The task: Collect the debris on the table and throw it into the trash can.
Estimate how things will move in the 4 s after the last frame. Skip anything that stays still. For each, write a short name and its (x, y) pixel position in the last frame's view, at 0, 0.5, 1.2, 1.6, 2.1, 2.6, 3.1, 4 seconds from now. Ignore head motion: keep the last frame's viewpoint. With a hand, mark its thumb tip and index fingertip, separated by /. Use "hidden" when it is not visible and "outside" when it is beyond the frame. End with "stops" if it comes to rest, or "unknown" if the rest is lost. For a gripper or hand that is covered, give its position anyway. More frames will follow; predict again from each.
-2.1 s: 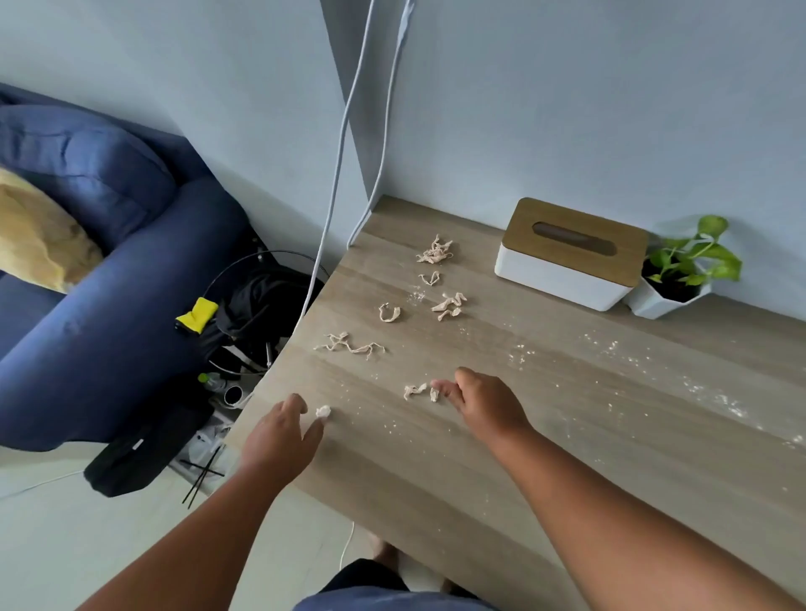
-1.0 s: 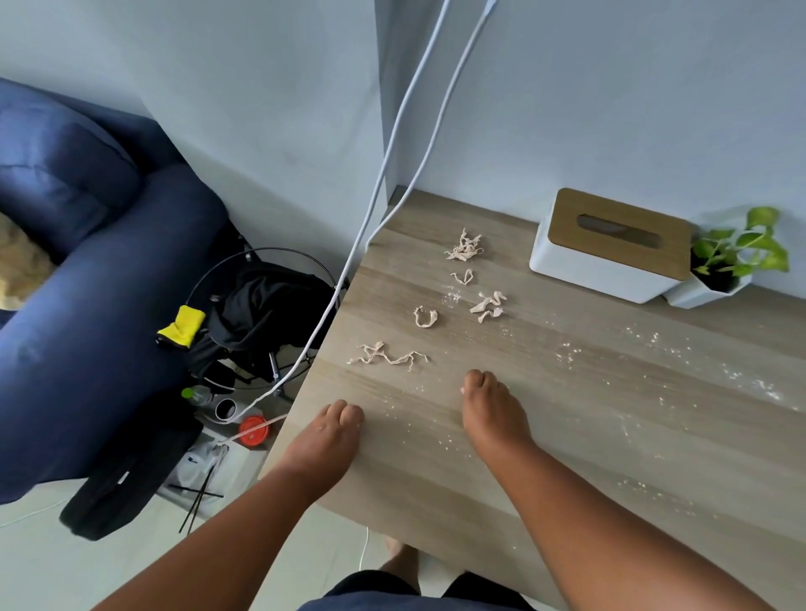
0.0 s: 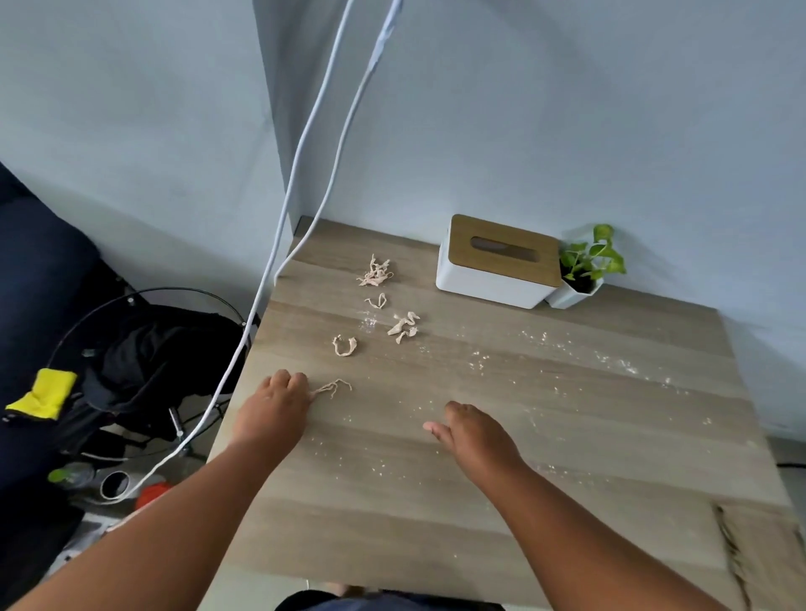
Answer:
long stringy paper scrap: (327, 388) (310, 357) hidden hidden hidden hidden hidden hidden
ring-shaped paper scrap: (344, 345) (344, 345) (345, 345) (349, 344) (328, 351) hidden hidden hidden
crumpled beige paper scrap: (404, 326) (404, 326) (404, 324) (389, 337) (414, 349) hidden hidden hidden
left hand: (308, 398)/(296, 397) (296, 382)/(302, 375) (356, 358)/(333, 342) (350, 341)/(337, 350) (318, 357)/(322, 350) (323, 347)/(316, 351) (321, 330)/(340, 319) (375, 286)/(364, 281)
right hand: (427, 421)/(451, 426) (440, 394)/(426, 382) (395, 335)/(421, 315) (414, 344)/(414, 336) (432, 351)/(422, 341) (420, 346)/(425, 346) (436, 357)/(431, 354) (446, 349)/(441, 346)

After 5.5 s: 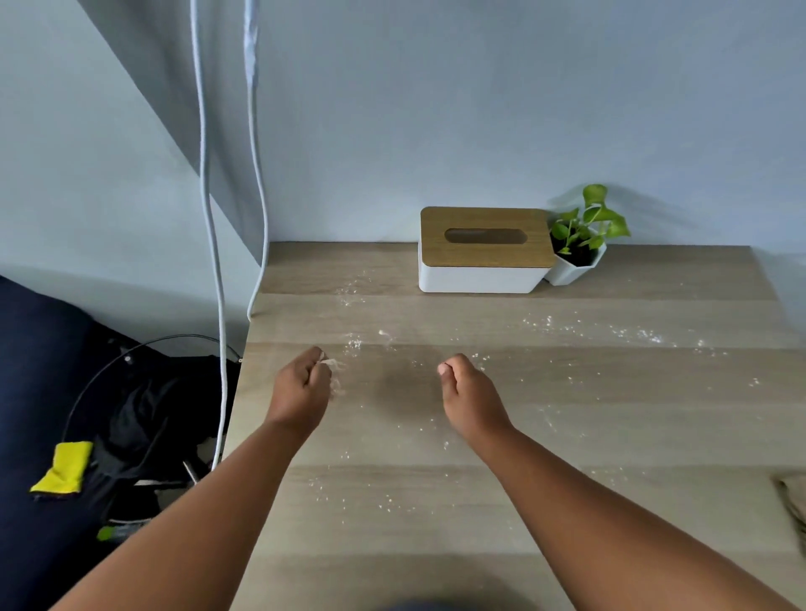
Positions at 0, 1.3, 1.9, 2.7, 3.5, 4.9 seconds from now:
crumpled beige paper scrap: hidden outside outside outside hidden (770, 543)
tangled clump of paper shreds: (329, 367) outside outside outside outside (747, 524)
left hand: (319, 371)/(321, 383) (662, 589)/outside outside outside outside (745, 536)/(730, 522)
right hand: (446, 366)/(444, 378) outside outside outside outside (780, 540)/(769, 532)

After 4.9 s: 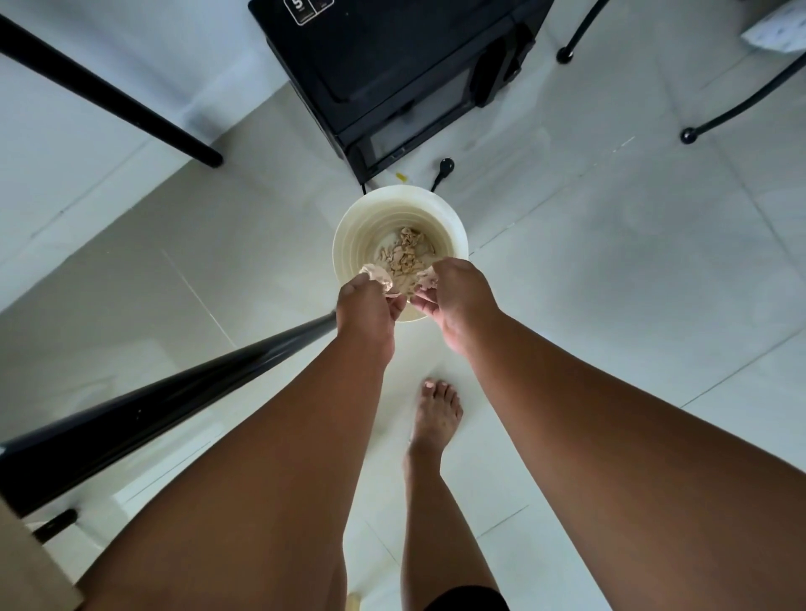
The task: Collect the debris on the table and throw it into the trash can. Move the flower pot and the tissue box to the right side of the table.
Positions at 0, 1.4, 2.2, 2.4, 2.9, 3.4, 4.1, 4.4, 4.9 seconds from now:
left hand: (383, 297)/(380, 280) (412, 558)/(457, 550) unknown
right hand: (433, 268)/(425, 261) (522, 443)/(491, 435) unknown

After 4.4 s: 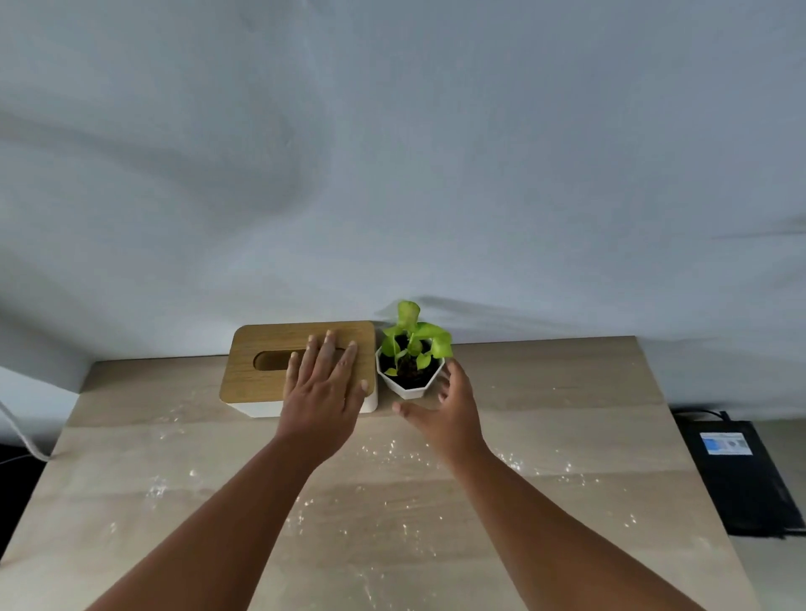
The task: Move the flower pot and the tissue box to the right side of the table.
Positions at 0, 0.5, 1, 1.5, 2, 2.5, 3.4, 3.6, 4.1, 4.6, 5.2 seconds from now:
white flower pot with green plant: (411, 369) (410, 366) (423, 372) (480, 366) (561, 362) (624, 354) stops
left hand: (362, 378)/(349, 340) (361, 380)/(349, 341) (368, 376)/(352, 345) (368, 371)/(356, 339) (369, 372)/(354, 338) (367, 373)/(353, 338) (367, 373)/(352, 338) (368, 374)/(353, 339) (368, 369)/(359, 339) (261, 403)/(224, 356) (273, 406)/(227, 356)
right hand: (393, 408)/(431, 360) (395, 396)/(427, 345) (410, 397)/(444, 350) (468, 392)/(503, 347) (542, 384)/(585, 346) (595, 365)/(642, 341) (601, 371)/(645, 347) (597, 380)/(650, 356) (580, 419)/(629, 413) (350, 426)/(423, 364) (305, 403)/(372, 350)

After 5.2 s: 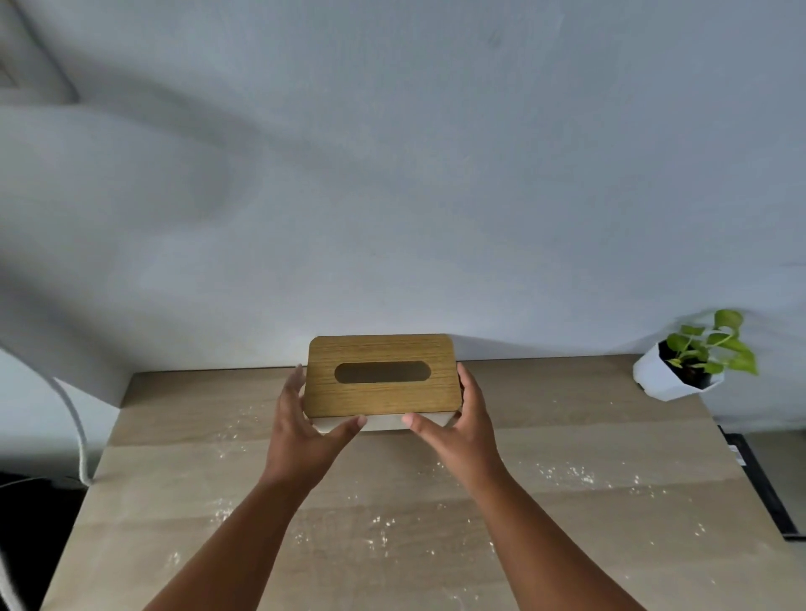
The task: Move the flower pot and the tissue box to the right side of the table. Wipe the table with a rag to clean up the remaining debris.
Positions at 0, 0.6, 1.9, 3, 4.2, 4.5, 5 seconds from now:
white tissue box with wooden lid: (383, 379) (396, 384) (594, 374) (611, 372) (612, 387) stops
left hand: (364, 421)/(304, 369) (375, 428)/(323, 375) (578, 413)/(536, 367) (592, 408)/(553, 366) outside outside outside
right hand: (403, 417)/(456, 364) (425, 426)/(469, 372) (638, 412)/(664, 366) (664, 404)/(684, 366) outside outside outside

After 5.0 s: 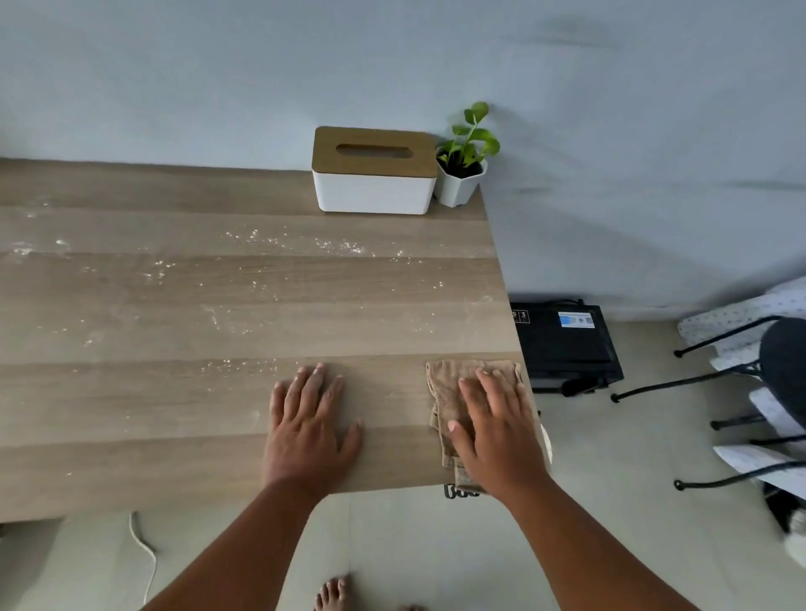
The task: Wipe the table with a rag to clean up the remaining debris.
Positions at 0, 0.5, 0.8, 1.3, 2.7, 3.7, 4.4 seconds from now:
tan rag with white labels: (480, 413) (478, 387) (469, 349) (450, 336) (455, 364) (434, 326) (468, 271)
right hand: (454, 420)/(466, 386) (437, 394)/(458, 347) (436, 348)/(449, 309) (415, 328)/(424, 297) (419, 353)/(429, 321) (405, 325)/(404, 297) (442, 259)/(452, 238)

